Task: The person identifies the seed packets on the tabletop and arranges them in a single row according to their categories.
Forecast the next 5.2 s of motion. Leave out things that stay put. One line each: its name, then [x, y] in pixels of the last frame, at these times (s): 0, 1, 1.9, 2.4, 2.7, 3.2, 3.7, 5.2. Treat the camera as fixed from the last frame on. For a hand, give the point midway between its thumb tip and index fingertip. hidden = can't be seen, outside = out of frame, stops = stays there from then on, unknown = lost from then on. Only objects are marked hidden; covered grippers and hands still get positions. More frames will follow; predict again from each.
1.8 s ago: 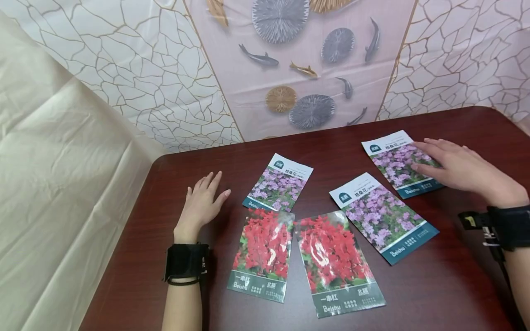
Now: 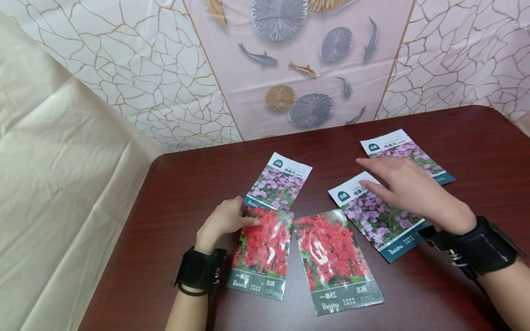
red flower seed packet: [261, 251] [261, 251] [262, 251] [262, 249] [258, 247] [241, 228] [234, 217] [197, 206]
left hand: [257, 217] [262, 223] [257, 224] [253, 220] [249, 217] [231, 202] [222, 193] [189, 190]
right hand: [363, 173] [305, 279] [299, 294] [298, 297] [297, 290] [313, 242] [354, 198] [393, 173]

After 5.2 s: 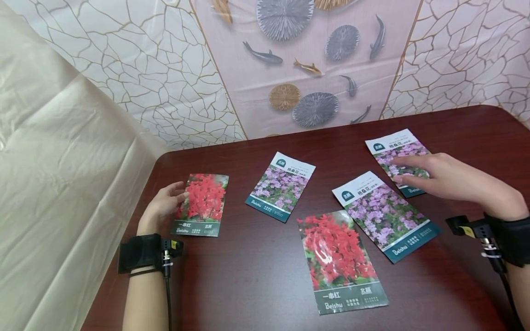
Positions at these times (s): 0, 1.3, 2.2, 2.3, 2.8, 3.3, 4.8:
red flower seed packet: [201, 204] [201, 204] [178, 200] stops
left hand: [193, 188] [221, 222] [198, 213] [197, 213] [196, 212] [207, 203] [292, 218]
right hand: [398, 173] [399, 174] [400, 174] [400, 175] [400, 174] [401, 173] [348, 227]

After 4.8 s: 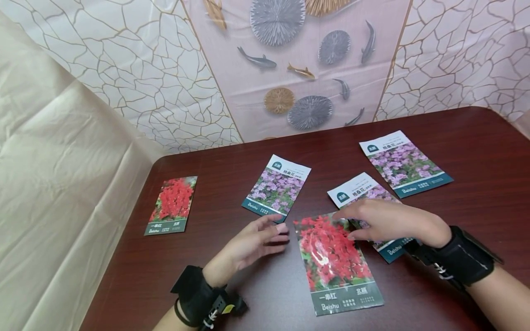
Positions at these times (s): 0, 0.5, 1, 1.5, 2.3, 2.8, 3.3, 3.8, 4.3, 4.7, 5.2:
red flower seed packet: [336, 261] [336, 261] [337, 261] [337, 261] [328, 258] [307, 242] [273, 226] [243, 215] [224, 211] [221, 208] [217, 207]
left hand: [288, 220] [296, 222] [300, 227] [306, 229] [298, 226] [279, 213] [249, 201] [220, 195] [206, 189] stops
right hand: [343, 228] [346, 247] [348, 249] [346, 247] [343, 238] [346, 221] [357, 206] [370, 192] [374, 188] stops

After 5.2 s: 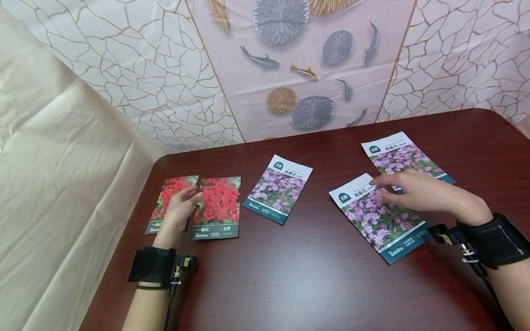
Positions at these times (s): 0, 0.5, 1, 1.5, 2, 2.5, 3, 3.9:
left hand: [205, 189] [236, 211] [242, 218] [241, 213] [239, 213] [238, 212] [241, 204] [263, 196]

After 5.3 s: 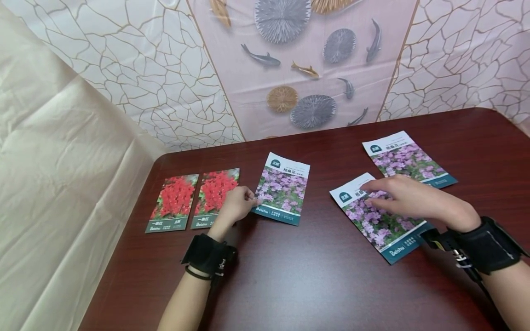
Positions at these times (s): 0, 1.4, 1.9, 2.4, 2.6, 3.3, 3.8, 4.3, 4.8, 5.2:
purple flower seed packet: [282, 188] [279, 170] [273, 171] [270, 179] [270, 184] [269, 192] [267, 192] stops
left hand: [263, 200] [259, 190] [255, 191] [254, 200] [254, 204] [252, 208] [250, 208] [261, 209] [285, 223] [282, 225]
right hand: [368, 196] [312, 199] [301, 198] [298, 199] [296, 201] [294, 207] [294, 207] [294, 210] [292, 217] [292, 223]

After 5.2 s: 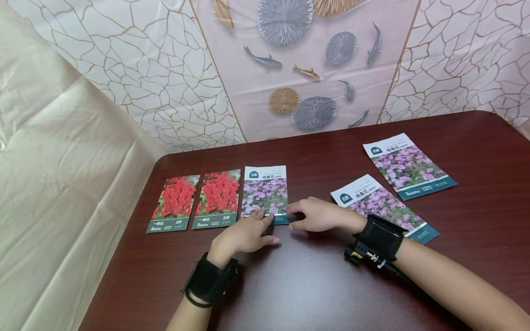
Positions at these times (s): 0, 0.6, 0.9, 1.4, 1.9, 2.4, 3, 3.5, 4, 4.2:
left hand: [283, 225] [283, 225] [282, 222] [286, 212] [309, 213] [327, 212] [329, 205] unknown
right hand: [293, 224] [293, 219] [301, 209] [334, 189] [373, 187] [401, 210] [402, 218] [404, 219] [412, 216] [415, 212]

